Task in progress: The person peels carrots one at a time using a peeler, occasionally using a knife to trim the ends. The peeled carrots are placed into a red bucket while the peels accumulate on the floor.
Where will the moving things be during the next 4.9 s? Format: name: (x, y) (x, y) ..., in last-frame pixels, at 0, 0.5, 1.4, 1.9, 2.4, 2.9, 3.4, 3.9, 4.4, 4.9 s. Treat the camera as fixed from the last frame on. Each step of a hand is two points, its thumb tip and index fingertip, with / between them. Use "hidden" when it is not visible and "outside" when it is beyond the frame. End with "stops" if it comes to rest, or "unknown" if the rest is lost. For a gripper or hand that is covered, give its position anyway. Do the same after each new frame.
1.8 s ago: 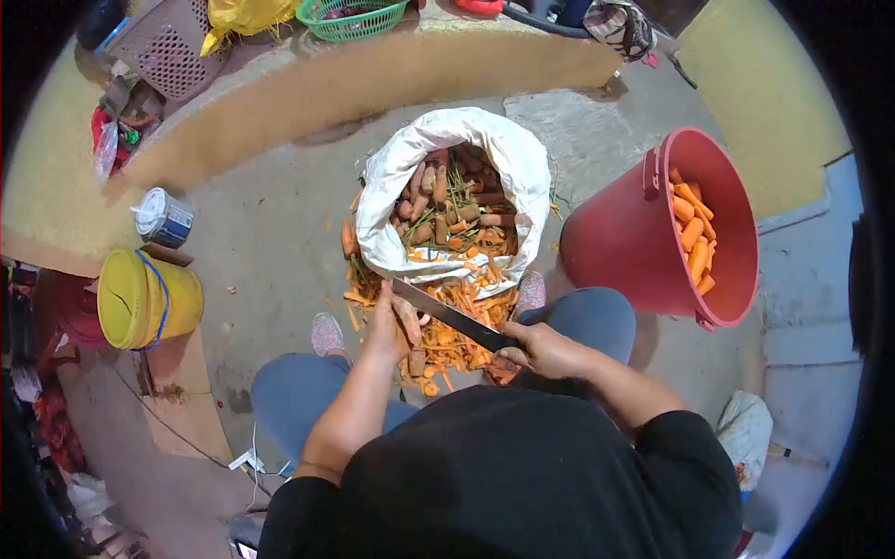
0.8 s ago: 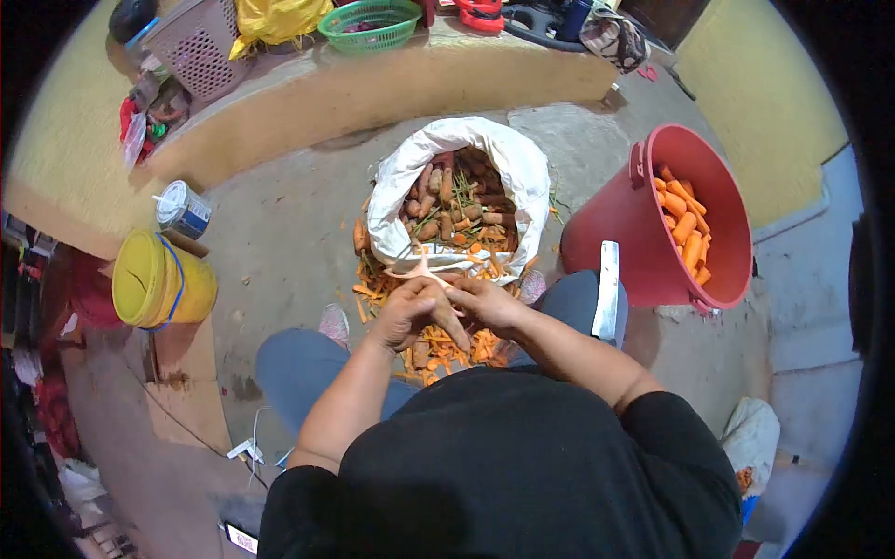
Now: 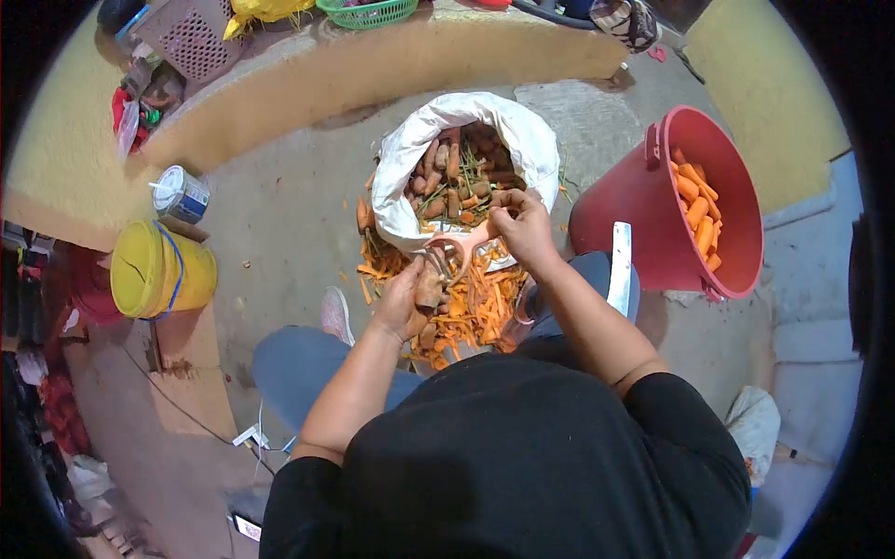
pink Y-shaped peeler: (468, 242) (471, 215) (458, 258) (492, 213) (489, 219) (490, 223) (483, 228) stops
tapered carrot: (431, 282) (437, 284) (434, 300) (438, 293) (438, 296) (439, 299) (436, 301) stops
left hand: (424, 261)/(441, 262) (427, 272)/(444, 267) (427, 275)/(446, 274) (431, 275)/(451, 274) (433, 274)/(450, 274) (433, 275)/(452, 275) (431, 275)/(449, 273) (434, 277)/(454, 275) stops
right hand: (492, 208)/(495, 211) (477, 172)/(492, 178) (453, 211)/(471, 214) (498, 179)/(513, 186) (492, 185)/(504, 188) (496, 189)/(504, 196) (491, 188)/(503, 196) (490, 191)/(503, 199) stops

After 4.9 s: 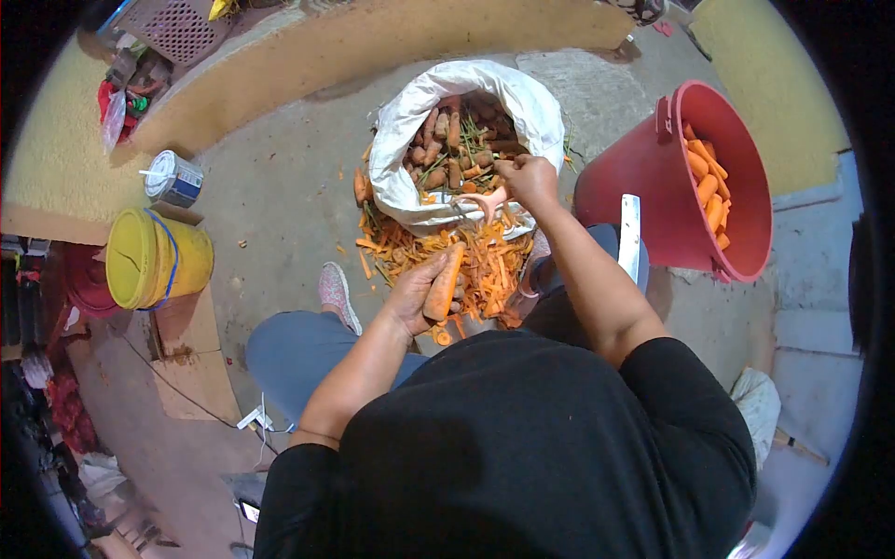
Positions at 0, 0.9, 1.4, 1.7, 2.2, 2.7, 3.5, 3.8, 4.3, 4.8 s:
pink Y-shaped peeler: (491, 201) (463, 246) (463, 250) (473, 229) (486, 213) (479, 210) (474, 246) (488, 202) (491, 204) (441, 252)
right hand: (499, 164)/(513, 170) (458, 197)/(471, 194) (459, 201)/(472, 203) (476, 186)/(488, 186) (492, 171)/(501, 173) (486, 171)/(497, 178) (464, 205)/(474, 206) (496, 165)/(508, 164) (499, 164)/(509, 176) (529, 258)/(540, 237)

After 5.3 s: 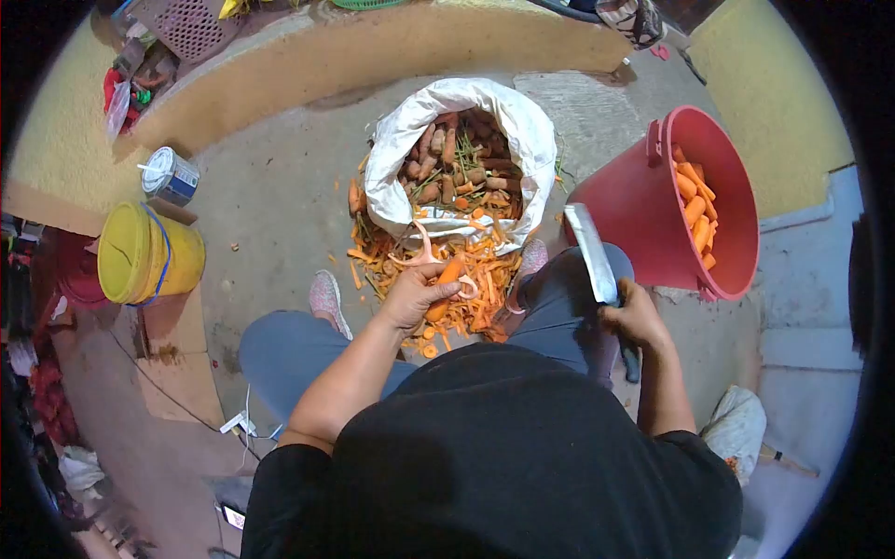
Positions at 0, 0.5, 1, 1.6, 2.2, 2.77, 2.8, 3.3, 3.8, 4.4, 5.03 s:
large kitchen knife with black handle: (600, 274) (465, 255) (452, 251) (447, 251) (414, 271) (454, 228) (458, 228) (441, 245) (438, 246) (465, 245) (632, 234)
pink Y-shaped peeler: (427, 259) (416, 264) (422, 257) (400, 260) (398, 261) (396, 261) (397, 255) (401, 263) (404, 271) (418, 280) (430, 271)
tapered carrot: (445, 286) (446, 290) (440, 284) (423, 285) (421, 298) (438, 259) (442, 261) (442, 280) (431, 276) (427, 269) (656, 156)
left hand: (459, 284)/(463, 271) (461, 299)/(464, 287) (455, 290)/(452, 272) (421, 252)/(430, 259) (412, 259)/(430, 263) (430, 257)/(440, 265) (438, 258)/(443, 262) (457, 292)/(447, 291) (430, 287)/(422, 288) (442, 287)/(438, 285) (456, 302)/(439, 303)
right hand: (603, 312)/(609, 296) (463, 294)/(477, 255) (450, 272)/(461, 284) (443, 298)/(466, 269) (424, 310)/(456, 280) (443, 266)/(466, 252) (448, 258)/(468, 251) (442, 282)/(460, 261) (440, 266)/(459, 269) (457, 266)/(471, 273) (664, 175)/(652, 175)

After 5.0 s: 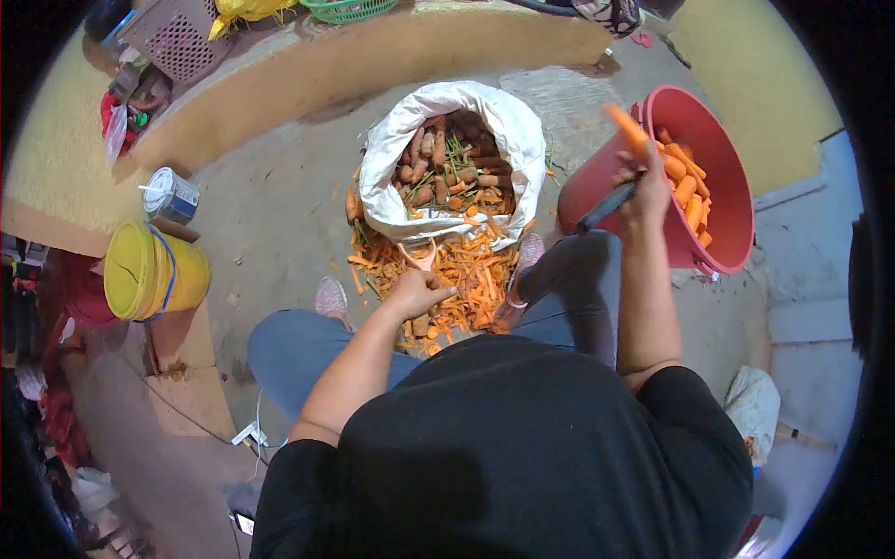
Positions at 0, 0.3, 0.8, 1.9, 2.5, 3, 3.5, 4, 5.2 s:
large kitchen knife with black handle: (610, 204) (565, 184) (506, 162) (576, 277) (563, 230) stops
pink Y-shaped peeler: (424, 264) (430, 267) (425, 261) (392, 240) (439, 248) (462, 218) (446, 244) (444, 245) (485, 206)
thick blunt carrot: hidden hidden hidden (419, 241) (458, 300) (438, 272) (411, 276) (426, 291) (434, 286)
left hand: (451, 293)/(435, 295) (455, 297)/(437, 301) (446, 278)/(439, 282) (425, 248)/(421, 250) (451, 317)/(456, 290) (434, 289)/(433, 260) (394, 230)/(420, 229) (422, 251)/(445, 259) (422, 253)/(446, 262)
right hand: (638, 147)/(628, 149) (594, 185)/(599, 187) (503, 181)/(513, 168) (579, 300)/(588, 280) (464, 267)/(452, 280) (475, 222)/(478, 224) (463, 218)/(475, 222) (441, 208)/(455, 205) (498, 177)/(505, 178)

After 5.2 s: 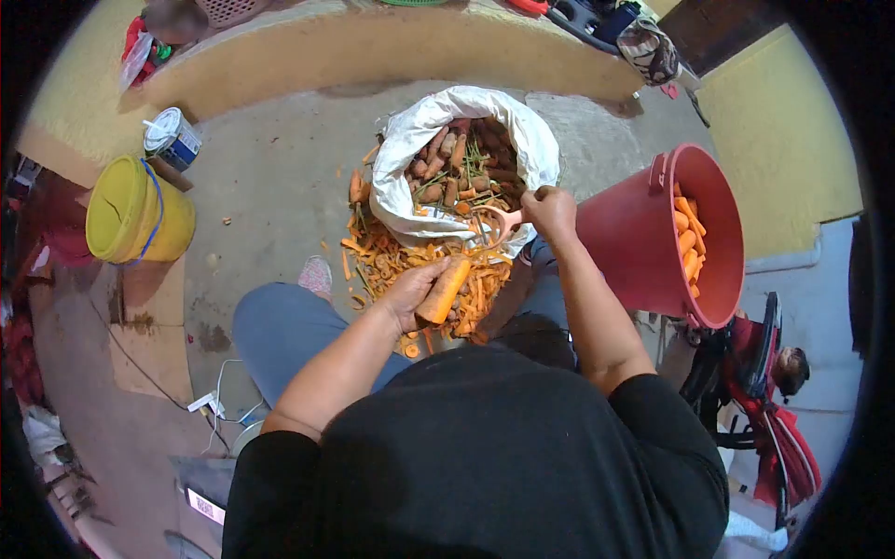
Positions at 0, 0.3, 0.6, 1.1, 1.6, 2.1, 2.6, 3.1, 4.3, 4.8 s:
pink Y-shaped peeler: (506, 221) (458, 282) (485, 213) (467, 209) (445, 213) (432, 227) (447, 215) (435, 227) (431, 228) (408, 284)
thick blunt carrot: (445, 291) (439, 292) (421, 290) (405, 292) (391, 299) (388, 297) (385, 296) (394, 302) stops
left hand: (440, 255)/(461, 269) (435, 254)/(455, 265) (416, 253)/(438, 259) (401, 254)/(423, 266) (384, 267)/(405, 274) (385, 261)/(404, 271) (379, 261)/(399, 275) (384, 265)/(405, 277) (388, 264)/(407, 272) (383, 260)/(405, 266)
right hand: (527, 195)/(532, 198) (460, 238)/(471, 234) (496, 186)/(504, 193) (473, 180)/(487, 185) (452, 181)/(463, 185) (437, 193)/(446, 196) (452, 183)/(462, 184) (438, 190)/(453, 192) (436, 192)/(446, 192) (397, 238)/(409, 239)

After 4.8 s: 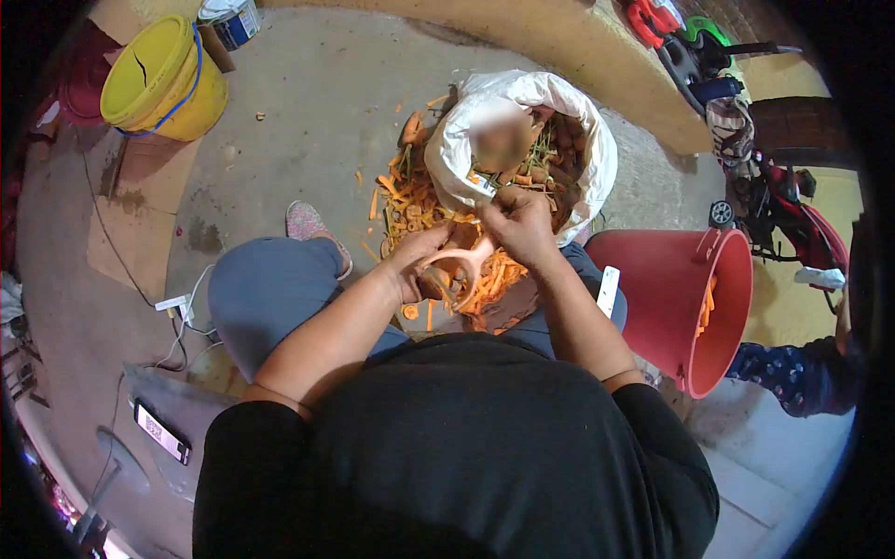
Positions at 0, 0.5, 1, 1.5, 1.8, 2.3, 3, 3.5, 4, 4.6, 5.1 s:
large kitchen knife with black handle: (607, 293) (607, 293) (607, 293) (607, 293) (607, 293) (607, 293) (607, 293) (607, 293) (607, 293) (607, 293) (626, 296)
pink Y-shaped peeler: (474, 257) (506, 227) (475, 254) (530, 199) (473, 258) (478, 265) (471, 256) (534, 205) (523, 201) (471, 211) (481, 251)
thick blunt carrot: (439, 271) (446, 265) (443, 269) (454, 263) (449, 271) (449, 259) (452, 260) (454, 263) (456, 266) (473, 253) (470, 245)
left hand: (453, 221)/(473, 236) (456, 223)/(475, 232) (459, 225)/(476, 231) (459, 219)/(478, 236) (462, 223)/(478, 240) (454, 218)/(475, 232) (463, 224)/(478, 234) (462, 222)/(477, 240) (465, 221)/(478, 241) (493, 246)/(496, 235) (484, 221)/(489, 236)
right hand: (483, 204)/(491, 210) (521, 180)/(521, 190) (482, 204)/(492, 215) (548, 175)/(547, 181) (484, 206)/(495, 217) (488, 210)/(498, 212) (472, 205)/(482, 215) (553, 180)/(560, 188) (540, 170)/(543, 176) (502, 218)/(492, 230) (570, 320)/(601, 304)

